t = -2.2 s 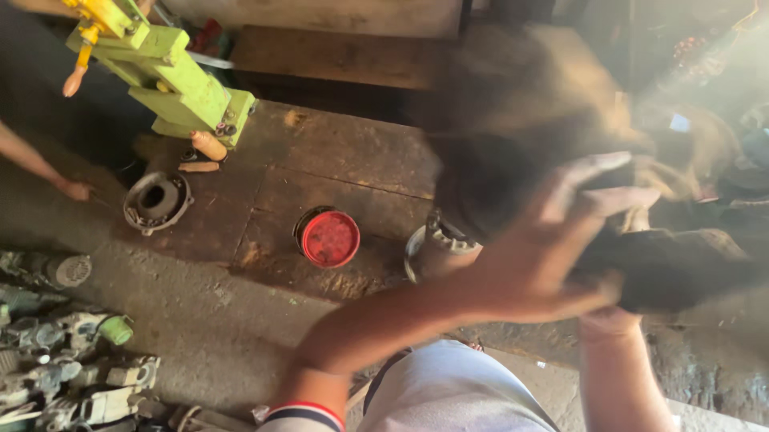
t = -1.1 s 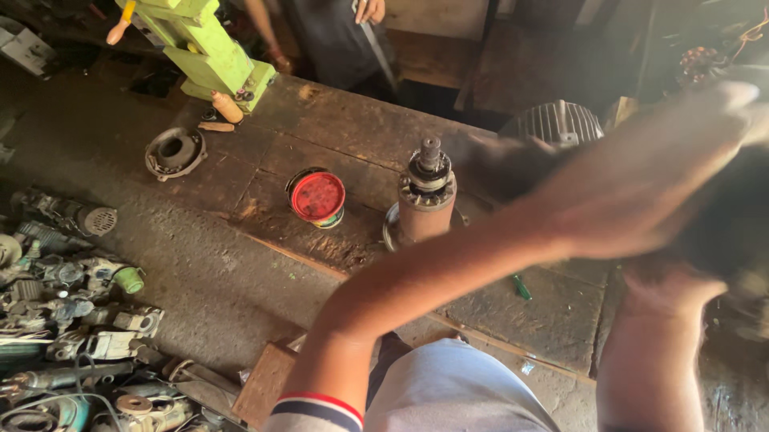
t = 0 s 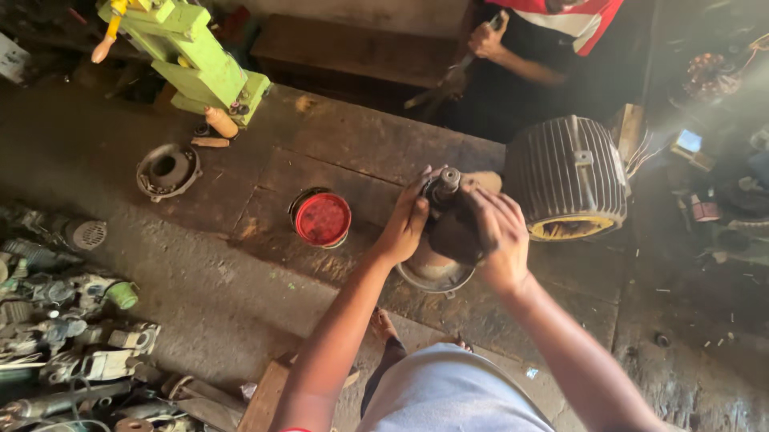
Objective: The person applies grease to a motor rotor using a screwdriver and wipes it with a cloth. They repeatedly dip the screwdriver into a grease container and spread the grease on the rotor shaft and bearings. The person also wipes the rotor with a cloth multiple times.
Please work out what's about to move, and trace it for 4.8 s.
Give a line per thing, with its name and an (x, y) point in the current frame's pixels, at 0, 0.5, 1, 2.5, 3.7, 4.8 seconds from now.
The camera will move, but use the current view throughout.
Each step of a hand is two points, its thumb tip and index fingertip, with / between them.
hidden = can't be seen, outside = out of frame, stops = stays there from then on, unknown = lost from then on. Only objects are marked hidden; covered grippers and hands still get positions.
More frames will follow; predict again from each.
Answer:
dark dirty cloth: (463, 222) (517, 222) (485, 231) (504, 257) (538, 288) (538, 288)
left hand: (427, 197)/(433, 168) (447, 217)/(434, 178) (460, 230)/(436, 163) (510, 259)/(517, 249) (382, 340)/(384, 329) (399, 247)/(390, 226)
right hand: (462, 221)/(469, 186) (539, 204)/(551, 190) (476, 240)/(483, 220) (506, 295)/(504, 264) (679, 231)/(696, 219) (710, 213)/(727, 181)

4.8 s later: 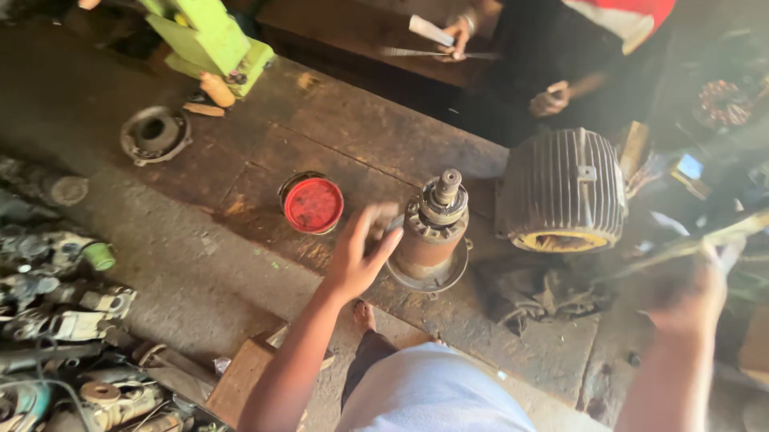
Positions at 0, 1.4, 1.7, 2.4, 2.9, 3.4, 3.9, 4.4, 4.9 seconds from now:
worn paintbrush: (691, 246) (470, 77) (468, 74) (451, 80) (473, 87) (389, 104) (430, 93) (424, 82) (441, 98)
left hand: (396, 233)/(391, 211) (421, 192)/(424, 165) (420, 191)/(423, 165) (419, 188)/(426, 160) (442, 211)/(425, 148) (443, 211)/(422, 147) (433, 214)/(440, 142) (436, 212)/(443, 139) (452, 221)/(430, 146)
right hand: (701, 248)/(721, 220) (496, 105)/(511, 73) (502, 119)/(505, 102) (488, 127)/(484, 118) (503, 128)/(493, 114) (473, 130)/(469, 122) (494, 113)/(490, 107) (500, 112)/(494, 110) (517, 146)/(516, 127)

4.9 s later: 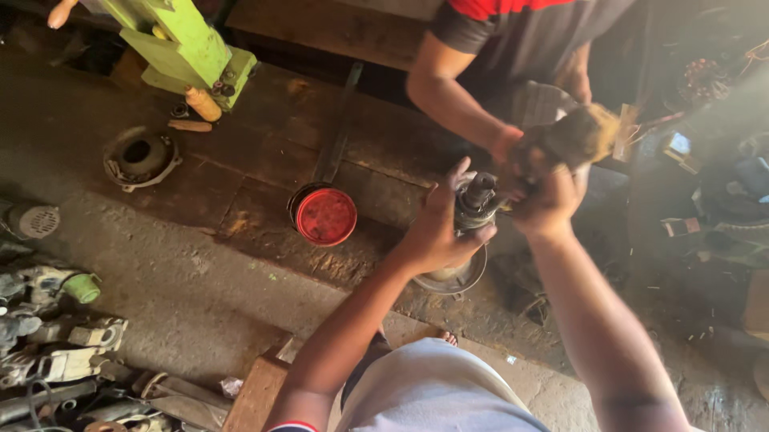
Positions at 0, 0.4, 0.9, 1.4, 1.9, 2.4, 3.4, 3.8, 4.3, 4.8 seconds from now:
dark dirty cloth: (524, 292) (524, 292) (524, 292) (524, 292) (561, 301) (579, 307) (553, 284) (573, 294) (523, 268) (513, 241)
worn paintbrush: (565, 146) (650, 181) (608, 282) (615, 290) stops
left hand: (490, 233)/(460, 161) (492, 231)/(461, 157) (502, 226)/(472, 156) (453, 233)/(425, 189) (428, 201)/(432, 189) (429, 210)/(425, 207) (452, 213)/(439, 166) (459, 233)/(449, 179) (462, 227)/(445, 173) (474, 236)/(473, 144)
right hand: (564, 158)/(558, 138) (602, 181)/(604, 164) (586, 284)/(614, 268) (558, 302)/(560, 280) (617, 276)/(618, 260) (639, 292)/(642, 277) (467, 210)/(479, 206) (482, 225)/(490, 213) (528, 226)/(510, 221) (505, 195)/(495, 177)

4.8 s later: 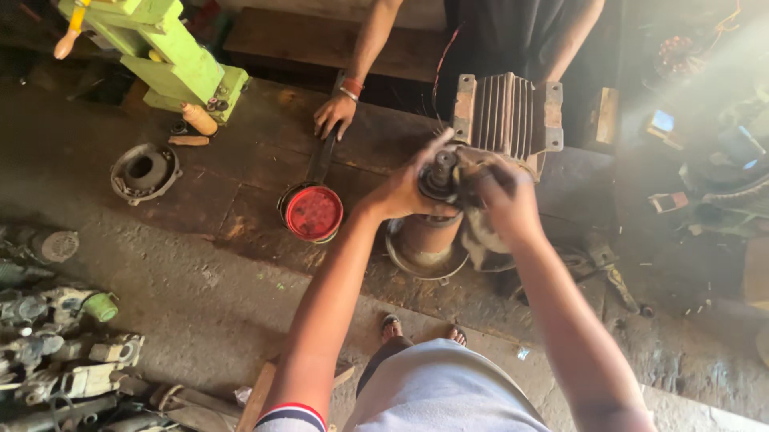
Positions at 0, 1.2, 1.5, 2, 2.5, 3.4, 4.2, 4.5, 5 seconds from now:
dark dirty cloth: (483, 216) (495, 198) (460, 207) (481, 209) (468, 209) (516, 232) (502, 229) (459, 236) (473, 210)
left hand: (451, 218)/(445, 131) (437, 203)/(456, 112) (469, 200)/(423, 118) (443, 208)/(446, 110) (469, 210)/(457, 122) (451, 206)/(474, 132) (463, 190)/(448, 147) (466, 198)/(430, 131) (472, 202)/(427, 122)
right hand: (479, 177)/(469, 162) (531, 167)/(531, 157) (463, 160)/(464, 147) (501, 185)/(500, 170) (474, 179)/(469, 156) (458, 181)/(462, 151) (434, 184)/(433, 139) (463, 214)/(434, 176) (485, 166)/(487, 149)

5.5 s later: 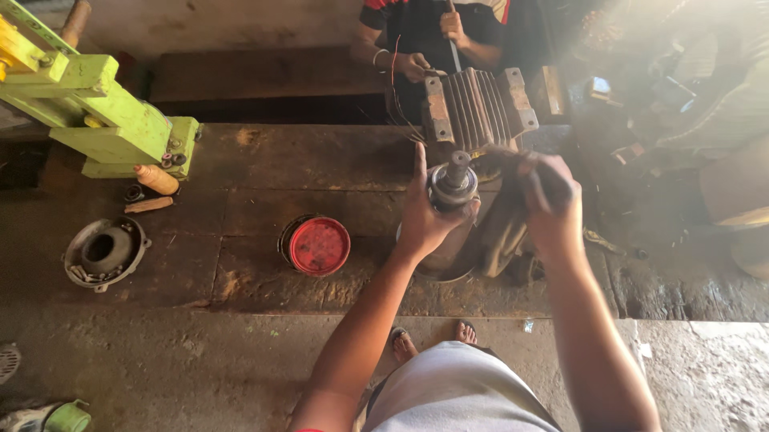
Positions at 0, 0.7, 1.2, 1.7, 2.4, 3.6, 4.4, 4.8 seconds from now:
dark dirty cloth: (511, 216) (485, 197) (490, 174) (509, 169) (511, 182) (525, 202) (634, 234) (604, 245)
left hand: (477, 207)/(414, 142) (442, 188)/(424, 139) (440, 158)/(453, 135) (439, 157)/(458, 144) (438, 150)/(447, 127) (457, 177)/(434, 145) (556, 297)/(550, 275) (559, 224)/(555, 209)
right hand: (512, 176)/(507, 164) (499, 206)/(498, 176) (454, 203)/(485, 181) (483, 175)/(487, 162) (482, 194)/(472, 185) (487, 181)/(472, 188) (649, 178)/(636, 165) (569, 253)/(572, 224)

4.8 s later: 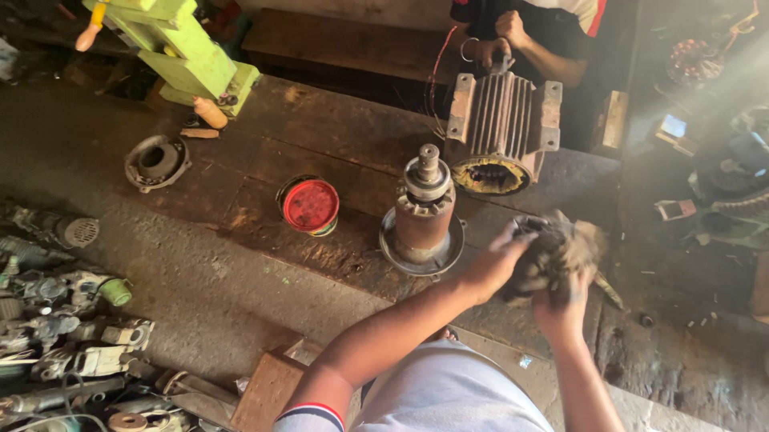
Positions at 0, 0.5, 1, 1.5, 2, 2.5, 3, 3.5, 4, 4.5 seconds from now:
dark dirty cloth: (553, 254) (633, 287) (654, 283) (658, 271) (660, 276) (678, 279) (644, 283) (644, 283) (655, 268) (651, 268)
green-handled screwdriver: hidden (520, 262) (520, 262) (520, 262) (520, 262) (520, 262) (521, 259) (566, 271) stops
left hand: (532, 232)/(543, 220) (380, 257)/(388, 260) (308, 211)/(307, 205) (468, 194)/(432, 141) (467, 176)/(428, 134) (461, 176)/(410, 130) (465, 138)/(452, 132) (467, 148)/(456, 119) (396, 203)/(392, 189) (529, 271)/(542, 250)
right hand: (538, 265)/(553, 238) (696, 292)/(691, 285) (720, 297)/(705, 286) (700, 264)/(684, 253) (739, 275)/(730, 262) (632, 271)/(679, 263) (513, 283)/(511, 261) (562, 290)/(564, 279) (623, 257)/(642, 251) (713, 276)/(689, 270)

